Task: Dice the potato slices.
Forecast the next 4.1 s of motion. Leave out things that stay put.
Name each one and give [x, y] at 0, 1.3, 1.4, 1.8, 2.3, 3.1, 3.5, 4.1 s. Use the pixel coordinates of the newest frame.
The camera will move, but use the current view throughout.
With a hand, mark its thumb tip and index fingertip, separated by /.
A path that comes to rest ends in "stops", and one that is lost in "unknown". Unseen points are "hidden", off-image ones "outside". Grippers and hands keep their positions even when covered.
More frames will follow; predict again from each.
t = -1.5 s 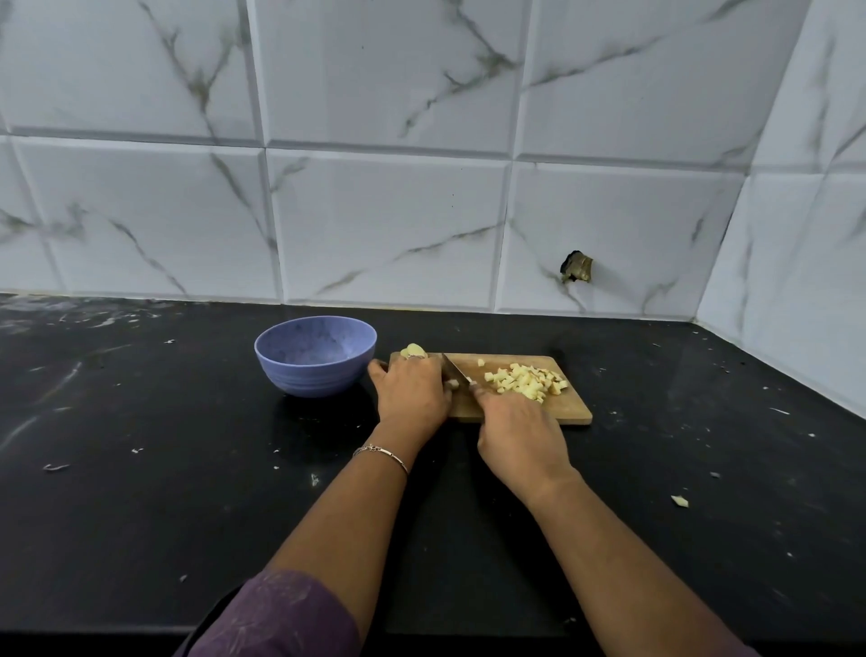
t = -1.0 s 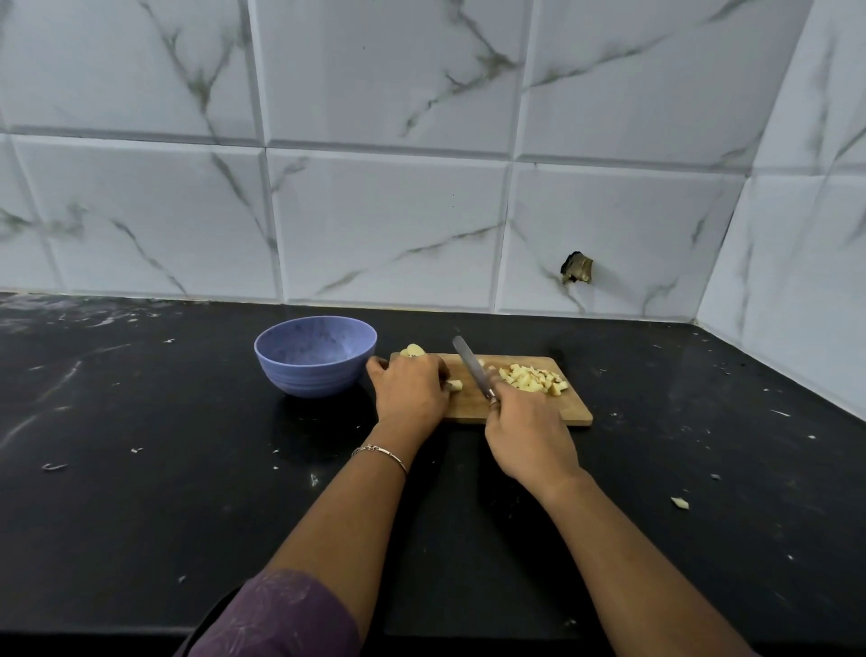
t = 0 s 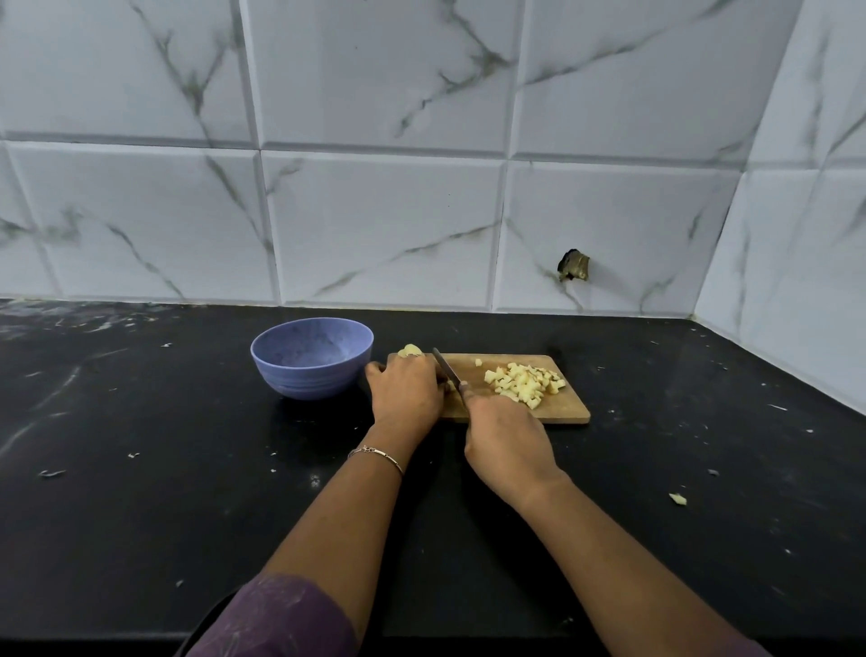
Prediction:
small knife with black handle: [456, 383] [473, 377] [468, 378] [473, 397] [502, 384] [480, 381] stops
potato strip: hidden hidden hidden hidden hidden [414, 394] [433, 384] [449, 384]
left hand: [436, 373]/[432, 374] [425, 368]/[433, 350] [417, 362]/[423, 338] [410, 364]/[414, 332] [406, 365]/[413, 342] [427, 400]/[405, 369] [452, 393]/[435, 346] [438, 379]/[435, 372]
right hand: [472, 415]/[459, 365] [478, 400]/[469, 355] [481, 403]/[468, 360] [493, 414]/[471, 384] [513, 402]/[500, 380] [486, 397]/[479, 356] stops

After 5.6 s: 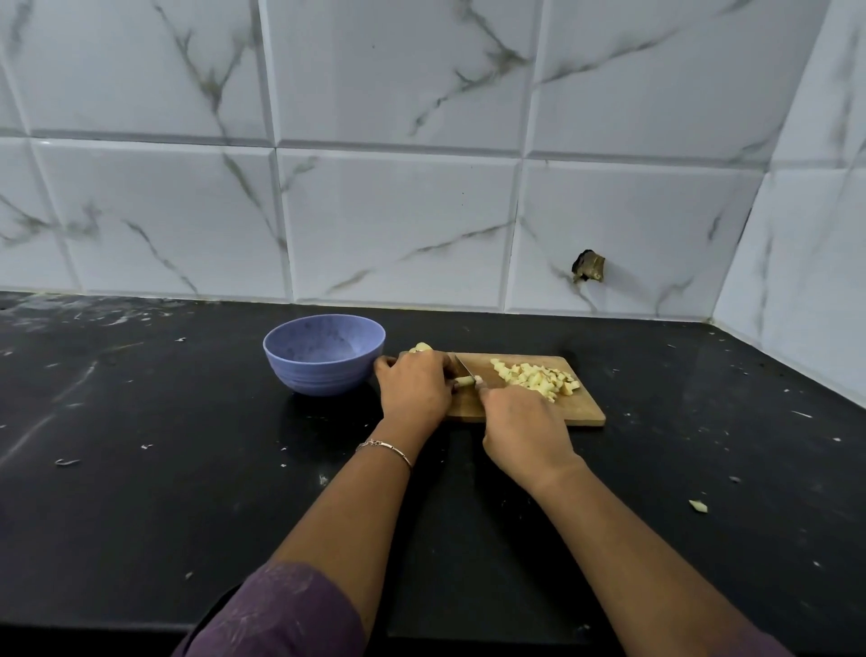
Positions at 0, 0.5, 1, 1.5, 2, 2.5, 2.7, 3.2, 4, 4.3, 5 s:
small knife with black handle: [475, 379] [483, 375] [477, 380] [488, 379] [478, 381] [472, 382] [470, 380] [498, 378] [472, 379] stops
right hand: [489, 409]/[475, 376] [492, 392]/[483, 349] [489, 409]/[474, 362] [501, 397]/[491, 351] [487, 392]/[480, 369] [482, 407]/[475, 389] [481, 411]/[472, 386] [512, 396]/[504, 386] [481, 396]/[474, 375] [479, 404]/[471, 388] [483, 403]/[470, 383]

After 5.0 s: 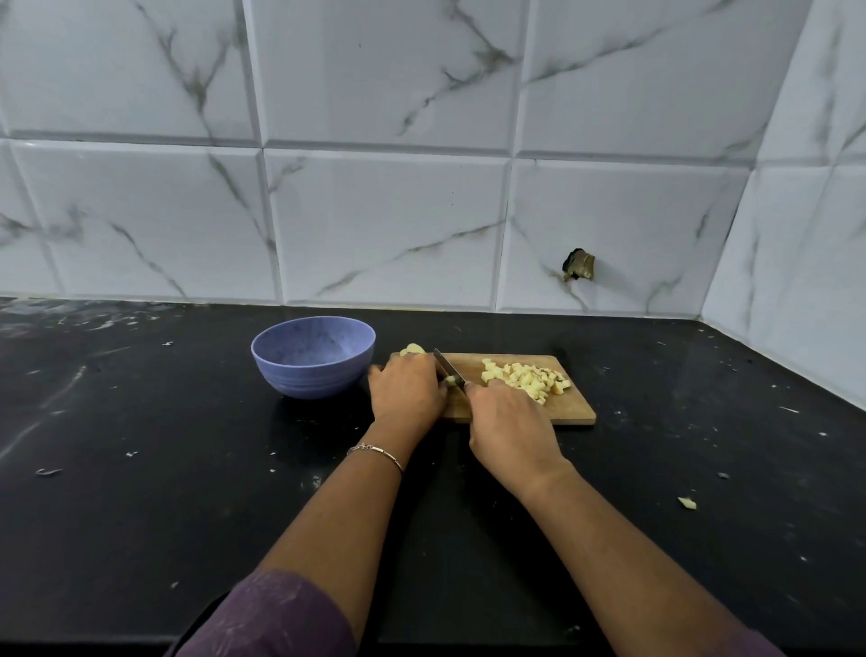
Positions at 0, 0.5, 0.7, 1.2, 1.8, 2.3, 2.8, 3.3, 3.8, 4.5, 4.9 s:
small knife with black handle: [460, 381] [458, 384] [461, 383] [488, 380] [465, 380] [461, 383] [458, 380] [483, 376] [463, 380] stops
right hand: [475, 404]/[461, 384] [471, 409]/[457, 391] [474, 407]/[459, 384] [498, 396]/[489, 380] [472, 395]/[465, 362] [471, 406]/[460, 369] [469, 415]/[457, 375] [492, 393]/[480, 360] [469, 394]/[464, 352] [468, 405]/[457, 364] [473, 408]/[459, 364]

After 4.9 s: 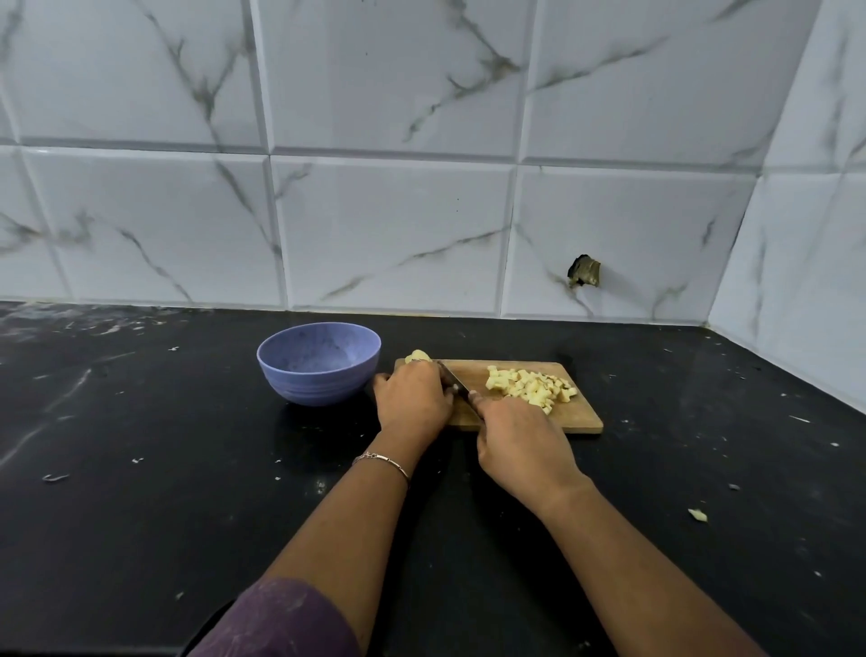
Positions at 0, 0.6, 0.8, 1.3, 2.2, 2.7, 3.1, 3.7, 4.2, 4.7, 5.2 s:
small knife with black handle: [463, 389] [490, 383] [466, 385] [473, 400] [506, 392] [491, 389] [487, 393] [489, 389] [485, 389] [479, 390] [474, 388]
potato strip: hidden hidden hidden hidden [418, 402] [428, 405] [429, 405] [443, 392] [463, 390] stops
left hand: [447, 381]/[443, 379] [448, 377]/[443, 374] [424, 370]/[436, 362] [417, 370]/[430, 357] [396, 382]/[415, 367] [431, 415]/[421, 374] [428, 406]/[429, 385] [452, 384]/[449, 378] stops
right hand: [478, 416]/[465, 372] [500, 398]/[490, 358] [475, 402]/[466, 359] [479, 413]/[469, 373] [516, 411]/[511, 374] [490, 405]/[494, 367] [490, 409]/[489, 387] [491, 406]/[492, 383] [487, 402]/[482, 358] [480, 408]/[478, 365] [480, 413]/[473, 370]

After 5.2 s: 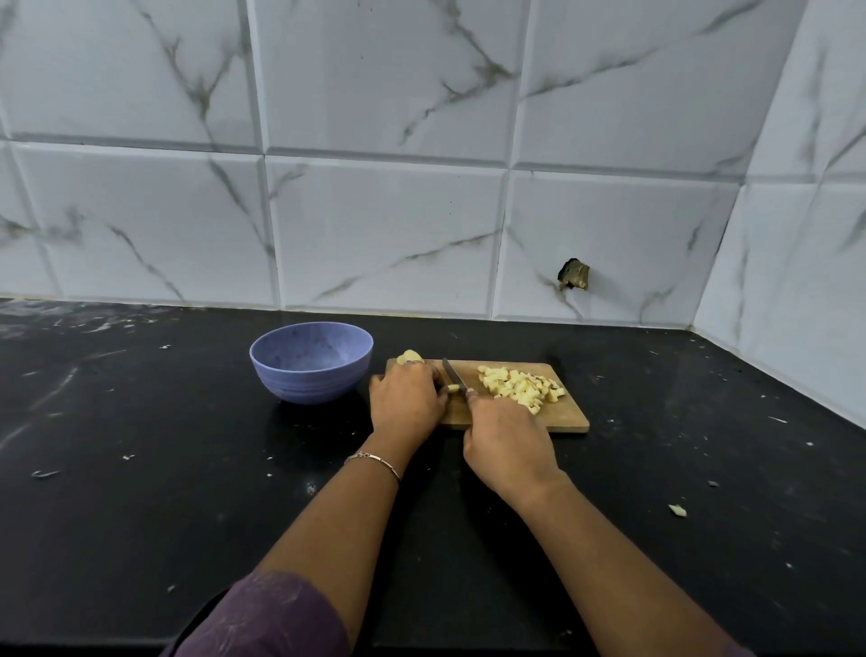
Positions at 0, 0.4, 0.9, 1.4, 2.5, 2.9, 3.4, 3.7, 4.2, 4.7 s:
small knife with black handle: [464, 387] [484, 386] [463, 387] [461, 387] [482, 387] [458, 388] [458, 388] [455, 392] [489, 387] [459, 387]
right hand: [470, 412]/[464, 370] [492, 405]/[486, 363] [464, 404]/[464, 357] [467, 409]/[461, 362] [490, 407]/[483, 366] [463, 407]/[461, 359] [461, 409]/[457, 364] [462, 415]/[456, 370] [498, 405]/[490, 364] [467, 405]/[463, 360]

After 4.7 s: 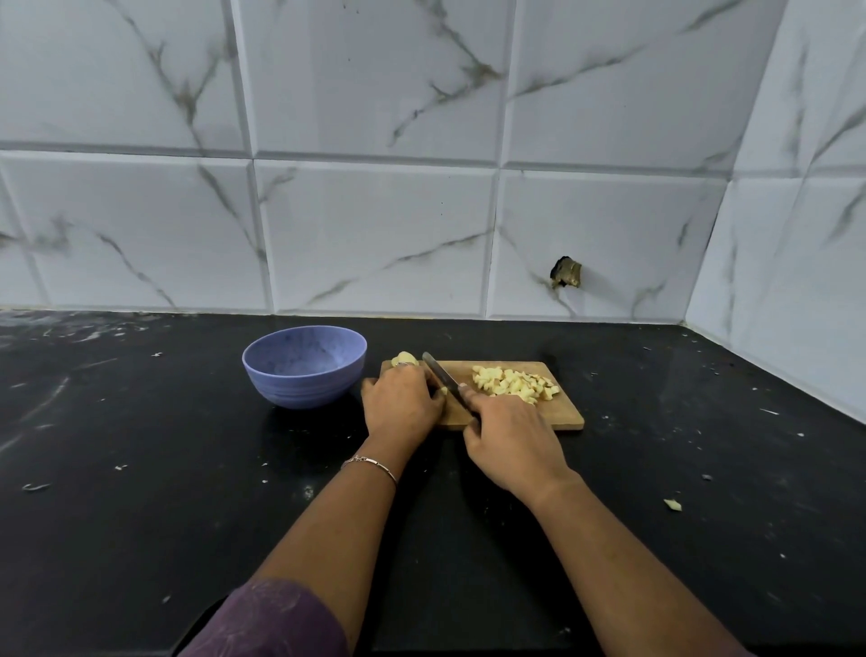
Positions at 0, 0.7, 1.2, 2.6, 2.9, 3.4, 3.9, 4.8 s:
small knife with black handle: [453, 387] [452, 391] [475, 387] [463, 397] [487, 394] [470, 386] [465, 391] [455, 389]
potato strip: hidden hidden hidden [417, 409] [430, 407] [446, 392] stops
left hand: [437, 382]/[428, 385] [439, 381]/[436, 382] [439, 383]/[432, 387] [409, 406]/[417, 385] [422, 404]/[422, 395] [444, 389]/[435, 387] stops
right hand: [462, 406]/[456, 361] [458, 416]/[453, 376] [485, 408]/[475, 366] [474, 415]/[464, 375] [492, 409]/[486, 373] [476, 406]/[470, 364] [471, 407]/[467, 366] [466, 418]/[454, 370]

